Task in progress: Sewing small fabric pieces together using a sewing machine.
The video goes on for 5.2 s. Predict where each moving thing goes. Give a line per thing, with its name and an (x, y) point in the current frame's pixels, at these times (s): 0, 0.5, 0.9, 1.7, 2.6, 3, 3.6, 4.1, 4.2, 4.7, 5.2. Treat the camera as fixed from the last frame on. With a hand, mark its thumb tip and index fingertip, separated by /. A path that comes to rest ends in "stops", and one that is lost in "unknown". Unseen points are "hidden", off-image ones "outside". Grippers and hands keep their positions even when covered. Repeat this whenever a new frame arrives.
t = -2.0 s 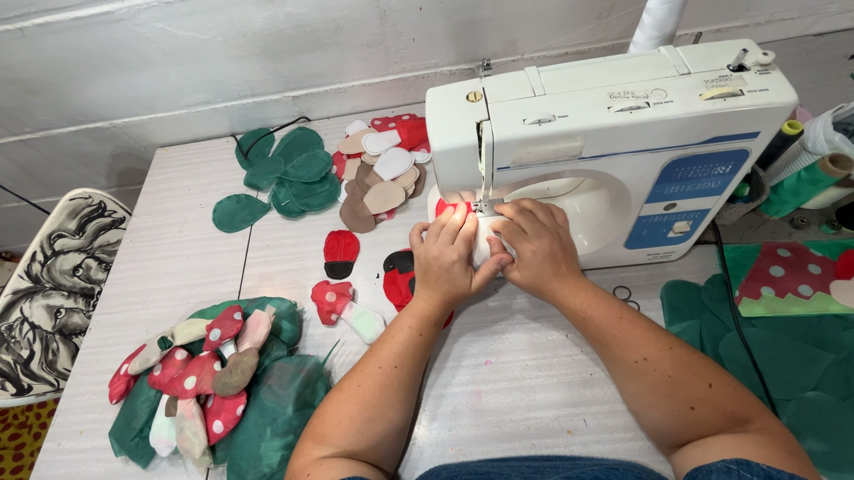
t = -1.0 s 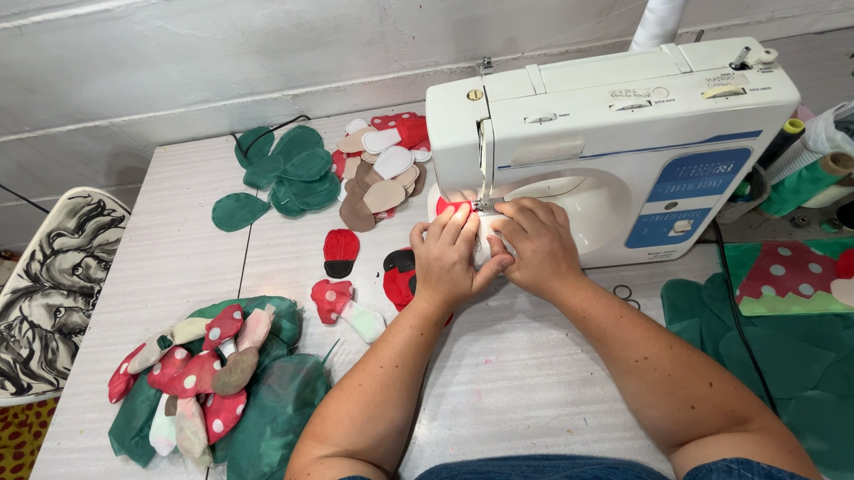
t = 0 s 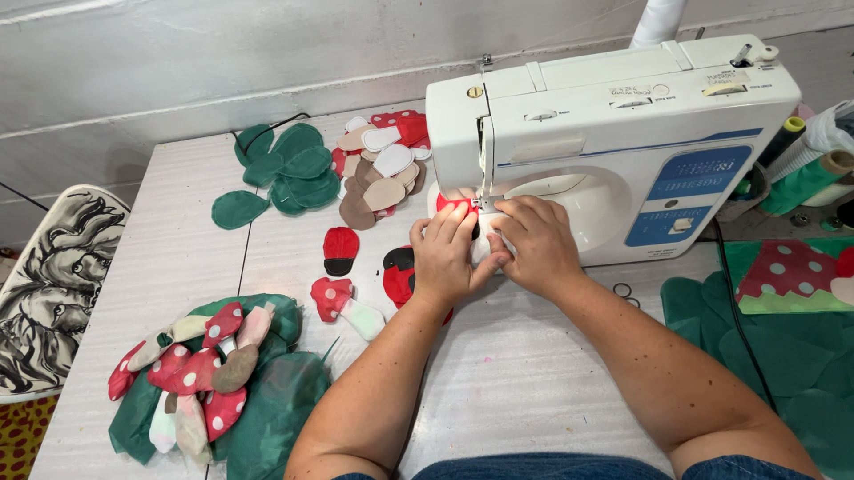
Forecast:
left hand: (508, 256)/(477, 214) (507, 254)/(476, 212) (505, 254)/(474, 223) (505, 254)/(474, 224) (507, 251)/(476, 218) (507, 250)/(475, 217) (508, 251)/(476, 216) (507, 253)/(474, 220) (503, 251)/(471, 224) (501, 250)/(467, 232) (506, 254)/(472, 234)
right hand: (494, 238)/(496, 225) (494, 238)/(497, 225) (493, 236)/(497, 225) (492, 238)/(496, 226) (493, 238)/(495, 225) (494, 237)/(497, 225) (493, 238)/(496, 225) (495, 239)/(487, 229) (487, 248)/(480, 239) (489, 247)/(485, 236) (496, 246)/(493, 233)

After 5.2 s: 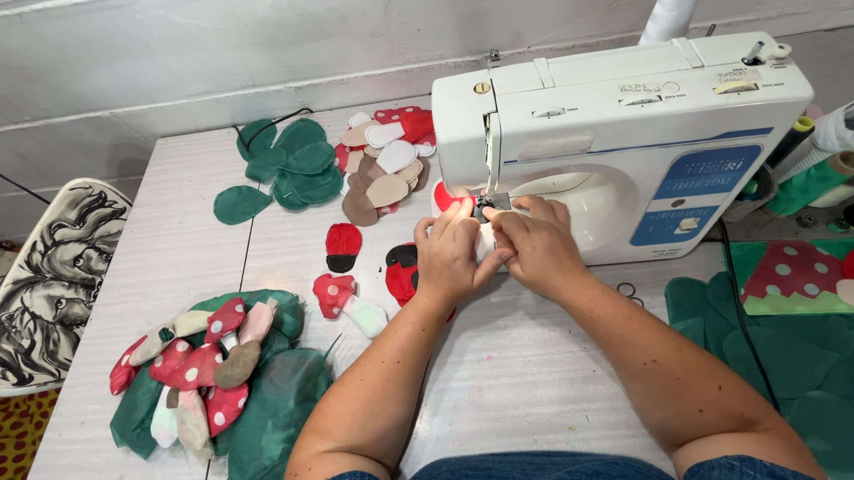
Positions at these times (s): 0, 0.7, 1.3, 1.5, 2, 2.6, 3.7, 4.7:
right hand: (499, 244)/(497, 231) (497, 234)/(500, 224) (494, 236)/(496, 227) (494, 234)/(499, 227) (496, 234)/(500, 223) (495, 232)/(501, 223) (495, 232)/(503, 218) (509, 154)/(508, 138)

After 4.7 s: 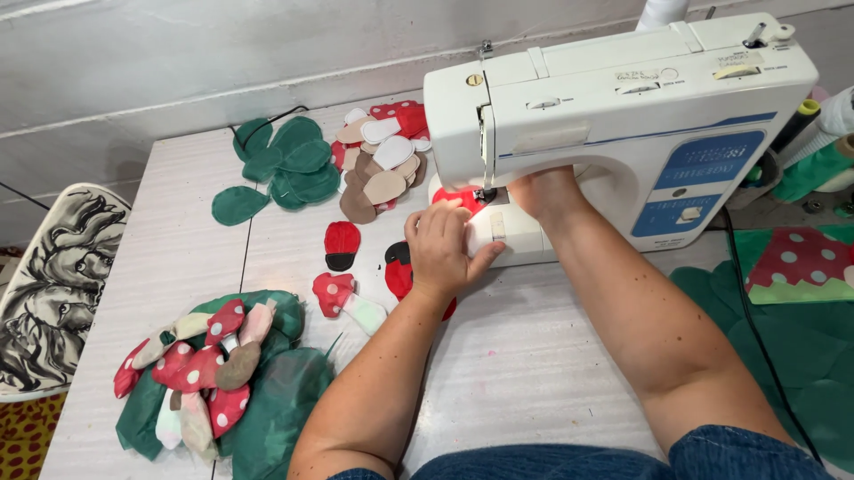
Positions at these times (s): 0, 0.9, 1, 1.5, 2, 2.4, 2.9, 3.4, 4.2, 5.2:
red and black ladybug fabric piece: (459, 201) (476, 217) (477, 216) (474, 216) (474, 216) (473, 215) (474, 213) (475, 210) stops
left hand: (503, 251)/(468, 222) (506, 265)/(479, 237) (504, 266)/(479, 237) (470, 222)/(465, 205) (476, 223)/(466, 206) (475, 224)/(466, 205) (474, 224)/(466, 201) (479, 226)/(477, 224) (479, 225)/(475, 218) (494, 241)/(474, 214)
right hand: (505, 147)/(503, 131) (521, 174)/(515, 168) (524, 183)/(518, 178) (489, 245)/(480, 220) (489, 245)/(481, 222) (488, 245)/(480, 220) (488, 248)/(481, 220) (488, 248)/(481, 221) (488, 247)/(481, 220) (492, 243)/(496, 227)

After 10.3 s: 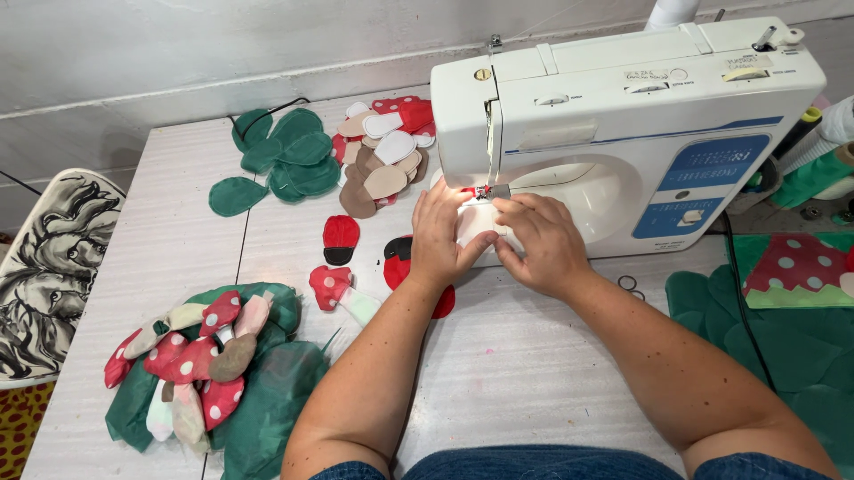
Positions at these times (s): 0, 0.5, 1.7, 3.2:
red and black ladybug fabric piece: (472, 191) (470, 193) (453, 198) (454, 198)
left hand: (498, 237)/(470, 196) (499, 238)/(470, 201) (480, 236)/(457, 201) (479, 231)/(457, 204)
right hand: (498, 238)/(497, 220) (536, 136)/(518, 127) (545, 122)/(519, 116) (543, 128)/(524, 121)

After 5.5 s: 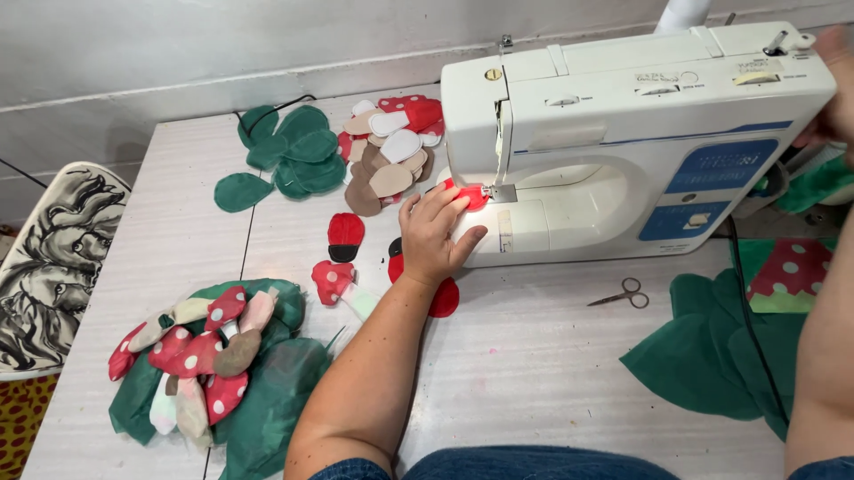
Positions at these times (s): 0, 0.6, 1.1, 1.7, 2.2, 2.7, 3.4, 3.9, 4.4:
red and black ladybug fabric piece: (466, 197) (468, 203) (466, 196) (473, 212) (489, 218) stops
left hand: (483, 228)/(468, 206) (485, 230)/(469, 208) (489, 230)/(469, 201) (522, 261)/(489, 245) (504, 257)/(477, 238) (504, 258)/(480, 226) (490, 258)/(480, 218) stops
right hand: (813, 39)/(774, 76) (819, 136)/(810, 114) (539, 149)/(522, 149) (522, 146)/(507, 143) (521, 154)/(508, 146) (526, 209)/(515, 201) (500, 258)/(492, 237) stops

